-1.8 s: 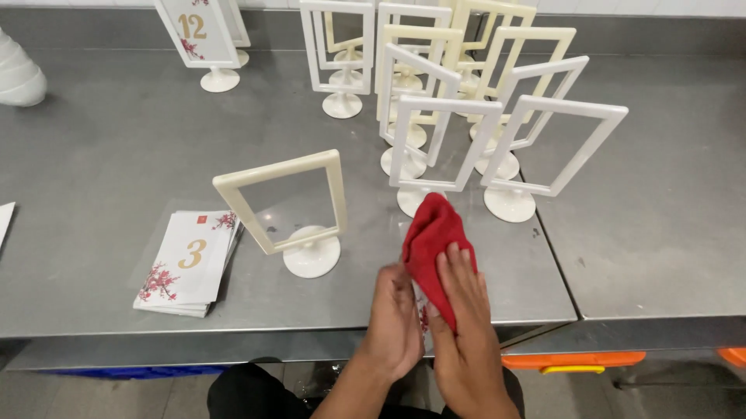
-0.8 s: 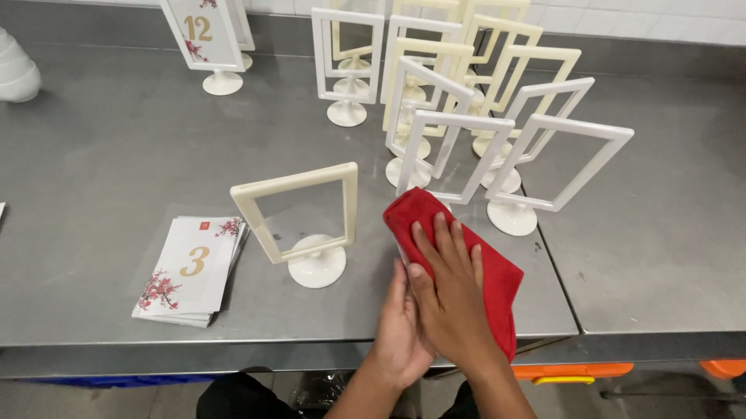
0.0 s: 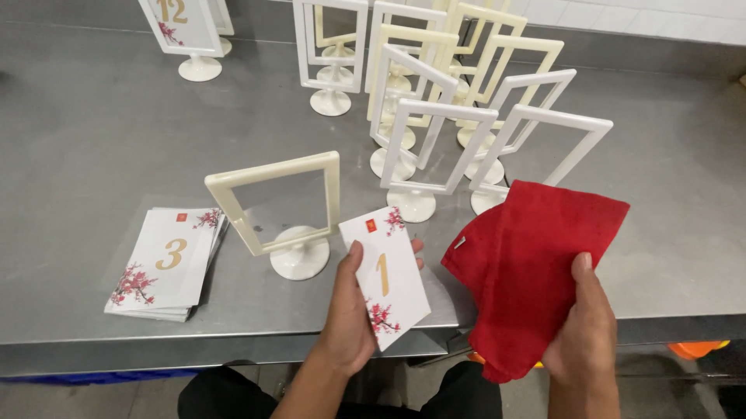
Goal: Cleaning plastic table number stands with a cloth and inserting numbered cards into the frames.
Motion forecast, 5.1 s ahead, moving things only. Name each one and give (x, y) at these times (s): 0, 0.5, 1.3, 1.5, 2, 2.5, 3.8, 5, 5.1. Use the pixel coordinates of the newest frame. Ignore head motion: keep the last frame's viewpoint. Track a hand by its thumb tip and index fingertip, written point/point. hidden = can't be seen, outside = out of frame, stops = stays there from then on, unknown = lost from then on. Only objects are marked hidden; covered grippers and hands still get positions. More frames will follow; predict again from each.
red cloth: (530, 268) (449, 254) (406, 280) (444, 253) (459, 243) (574, 274) (439, 269) (451, 275) (435, 269)
number 1 card: (385, 276) (396, 248) (411, 214) (417, 226) (436, 263) (413, 263) (396, 284) (408, 227) (440, 221)
left hand: (359, 245)/(403, 230) (414, 264)/(440, 228) (389, 253)/(420, 247) (410, 290)/(434, 286) (435, 257)/(441, 252) (400, 248)/(412, 227) (359, 222)/(424, 211) (388, 237)/(436, 234) (405, 261)/(429, 239)
right hand: (577, 253)/(551, 245) (427, 298)/(428, 248) (390, 312)/(386, 259) (405, 264)/(404, 223) (474, 262)/(448, 270) (589, 266)/(597, 255) (401, 257)/(403, 209) (405, 304)/(409, 257) (405, 298)/(405, 251)

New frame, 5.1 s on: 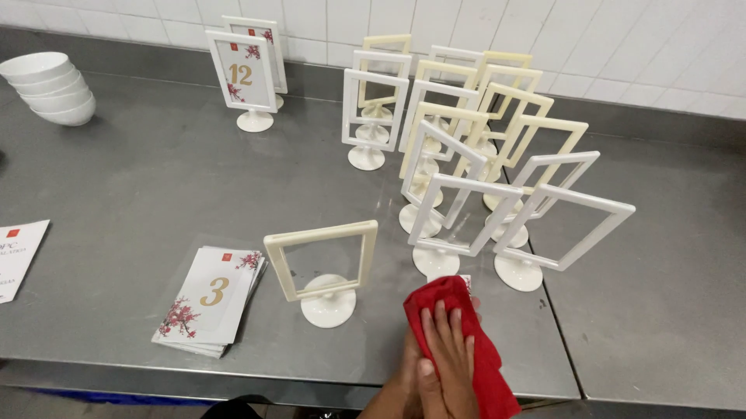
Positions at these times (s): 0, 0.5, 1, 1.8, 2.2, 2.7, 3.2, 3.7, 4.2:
red cloth: (460, 338) (507, 344) (412, 337) stops
number 1 card: (464, 283) (435, 359) (386, 327) (404, 167) (392, 181) (355, 160) (325, 200) (325, 234) (333, 232)
cream plastic frame stand: (324, 270) (324, 270) (324, 270) (325, 264) (332, 252) (328, 238) (329, 239) (330, 239) (335, 236)
left hand: (429, 318)/(452, 298) (438, 345)/(449, 332) (365, 331)/(394, 318) (293, 246)/(304, 235) (298, 224)/(315, 225) (299, 212)/(313, 209) (304, 221)/(315, 218) (304, 253)/(309, 242) (308, 248)/(313, 245)
right hand: (427, 357)/(429, 308) (459, 312)/(457, 282) (418, 368)/(425, 318) (387, 200)/(393, 188) (386, 202)/(386, 178) (369, 186)/(365, 163) (356, 186)/(365, 131) (356, 201)/(347, 165) (374, 274)/(384, 236)

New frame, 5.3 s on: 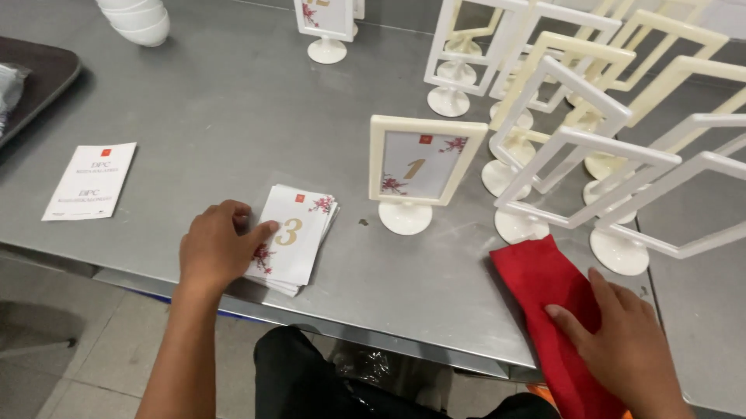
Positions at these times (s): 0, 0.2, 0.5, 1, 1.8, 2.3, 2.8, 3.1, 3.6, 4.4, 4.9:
red cloth: (554, 314) (566, 325) (607, 327) (640, 345) (631, 344) (539, 349) (513, 345) (550, 307) (542, 296) (552, 312) (544, 298)
clear plastic sheet: (280, 236) (281, 231) (284, 225) (312, 245) (545, 335) (498, 330) (498, 327) (484, 316) (484, 315) (470, 309) (474, 313)
left hand: (273, 224)/(244, 213) (270, 224)/(239, 210) (258, 220)/(237, 228) (339, 290)/(342, 308) (529, 311)/(550, 267) (487, 291)/(545, 294) (476, 283)/(525, 268) (456, 268)/(508, 260) (476, 274)/(519, 271) (456, 260)/(502, 248) (451, 263)/(505, 259)
right hand: (552, 307)/(594, 270) (545, 303)/(574, 294) (590, 287)/(588, 289) (671, 334)/(654, 303) (577, 346)/(616, 308) (491, 329)/(488, 291) (478, 329)/(475, 299) (515, 280)/(523, 262) (500, 262)/(504, 252) (505, 286)/(504, 286) (503, 272)/(501, 278)

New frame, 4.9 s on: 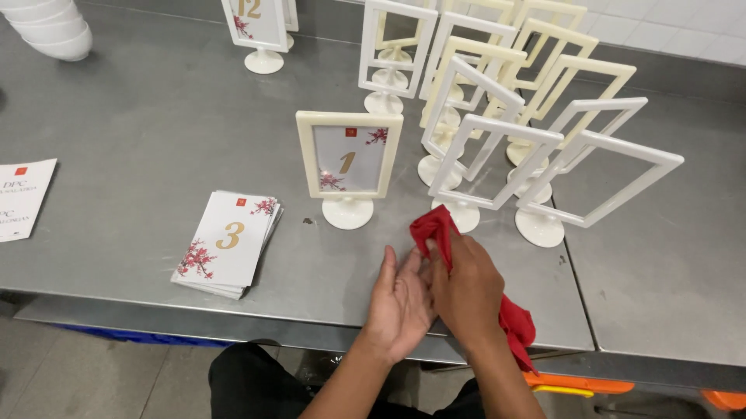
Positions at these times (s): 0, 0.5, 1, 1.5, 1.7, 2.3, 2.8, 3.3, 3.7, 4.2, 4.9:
red cloth: (455, 256) (445, 253) (432, 276) (482, 267) (513, 279) (423, 283) (438, 283) (447, 252) (409, 262) (490, 263) (412, 250)
clear plastic sheet: (414, 291) (426, 289) (436, 287) (454, 278) (442, 283) (424, 276) (410, 260) (412, 278) (418, 282) (381, 270) (403, 223)
left hand: (389, 246)/(438, 239) (413, 256)/(458, 246) (411, 251)/(461, 240) (452, 266)/(442, 244) (435, 262)/(433, 238) (389, 234)/(444, 219) (369, 228)/(417, 206) (375, 234)/(430, 221) (383, 243)/(442, 230) (374, 257)/(392, 235) (343, 195)/(336, 152)
right hand: (435, 249)/(436, 256) (426, 248)/(426, 252) (419, 278)/(411, 270) (465, 249)/(467, 276) (516, 249)/(512, 268) (412, 285)/(403, 271) (422, 288)/(418, 287) (440, 257)/(438, 255) (406, 276)/(399, 257) (455, 256)/(437, 236) (430, 233)/(428, 228)

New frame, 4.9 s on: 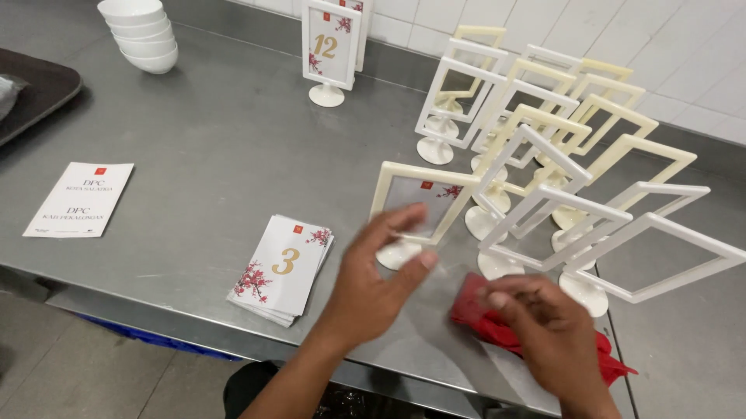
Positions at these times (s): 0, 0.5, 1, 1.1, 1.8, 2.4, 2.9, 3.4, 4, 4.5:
number 1 card: (420, 204) (417, 206) (416, 206) (416, 206) (416, 206) (411, 207) (413, 205) (414, 208) (418, 209) (394, 170)
cream plastic frame stand: (417, 209) (415, 212) (415, 212) (414, 212) (415, 212) (409, 213) (412, 211) (411, 214) (417, 215) (393, 176)
clear plastic sheet: (466, 279) (471, 151) (471, 139) (466, 142) (435, 174) hidden hidden hidden hidden hidden
left hand: (430, 253)/(425, 209) (391, 158)/(413, 163) (385, 158)/(414, 165) (386, 159)/(411, 163) (407, 198)/(403, 191) (399, 232)/(385, 214) (391, 235)/(386, 216) (372, 260)/(360, 240) (397, 299)/(389, 268) (373, 241)/(371, 223)
right hand: (495, 294)/(491, 288) (506, 150)/(507, 146) (483, 160)/(484, 153) (479, 164)/(479, 158) (480, 163)/(524, 85) (451, 200)/(445, 161) (445, 244)/(463, 212) (407, 294)/(402, 265) (410, 293)/(402, 265) (389, 246)/(381, 227)

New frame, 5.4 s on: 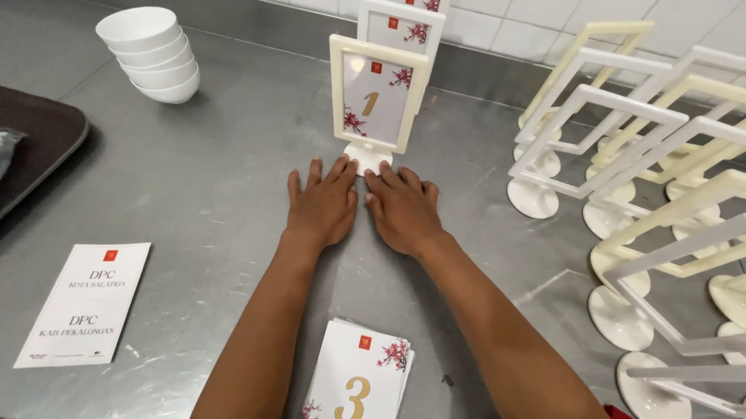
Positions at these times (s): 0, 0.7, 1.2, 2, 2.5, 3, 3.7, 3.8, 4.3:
red cloth: (615, 413) (615, 413) (615, 413) outside outside outside (615, 408) outside outside
number 1 card: (374, 99) (378, 115) stops
cream plastic frame stand: (374, 105) (377, 124) stops
white plastic frame stand: (583, 151) (583, 151) (583, 151) (570, 168) (587, 324) outside outside outside outside
left hand: (351, 189)/(353, 167) (363, 181)/(350, 166) (425, 252)/(416, 263) (540, 209)/(535, 198) (542, 345)/(536, 333) outside outside outside outside
right hand: (371, 194)/(367, 175) (384, 233)/(385, 205) outside outside outside outside outside outside outside

